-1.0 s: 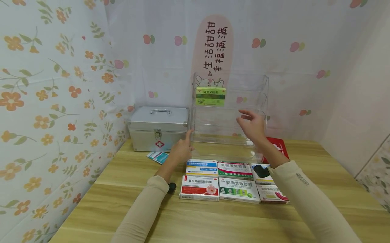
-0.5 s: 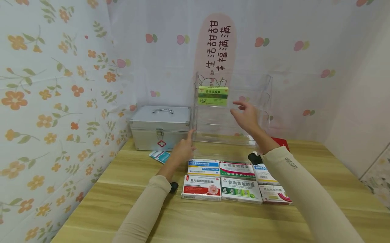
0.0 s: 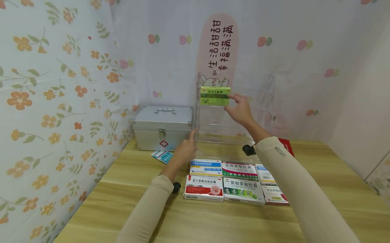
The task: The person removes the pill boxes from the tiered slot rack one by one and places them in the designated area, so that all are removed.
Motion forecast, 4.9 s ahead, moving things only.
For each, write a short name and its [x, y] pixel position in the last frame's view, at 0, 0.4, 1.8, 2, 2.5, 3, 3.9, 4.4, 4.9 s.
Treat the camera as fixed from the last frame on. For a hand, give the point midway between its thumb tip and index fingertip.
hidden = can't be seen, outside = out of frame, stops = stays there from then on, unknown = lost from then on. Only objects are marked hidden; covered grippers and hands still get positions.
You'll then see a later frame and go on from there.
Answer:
lime green pill box: [215, 96] [216, 96] [216, 92] [219, 90] [225, 92] [232, 100] [235, 124] [238, 134] [245, 146]
right hand: [229, 101] [227, 97] [229, 93] [231, 90] [239, 92] [246, 101] [252, 123] [255, 133] [262, 145]

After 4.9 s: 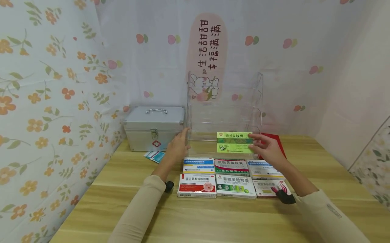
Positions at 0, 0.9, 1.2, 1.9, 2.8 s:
lime green pill box: [235, 143] [255, 161] [264, 161] [287, 162] hidden
right hand: [251, 141] [272, 157] [281, 158] [304, 159] unknown

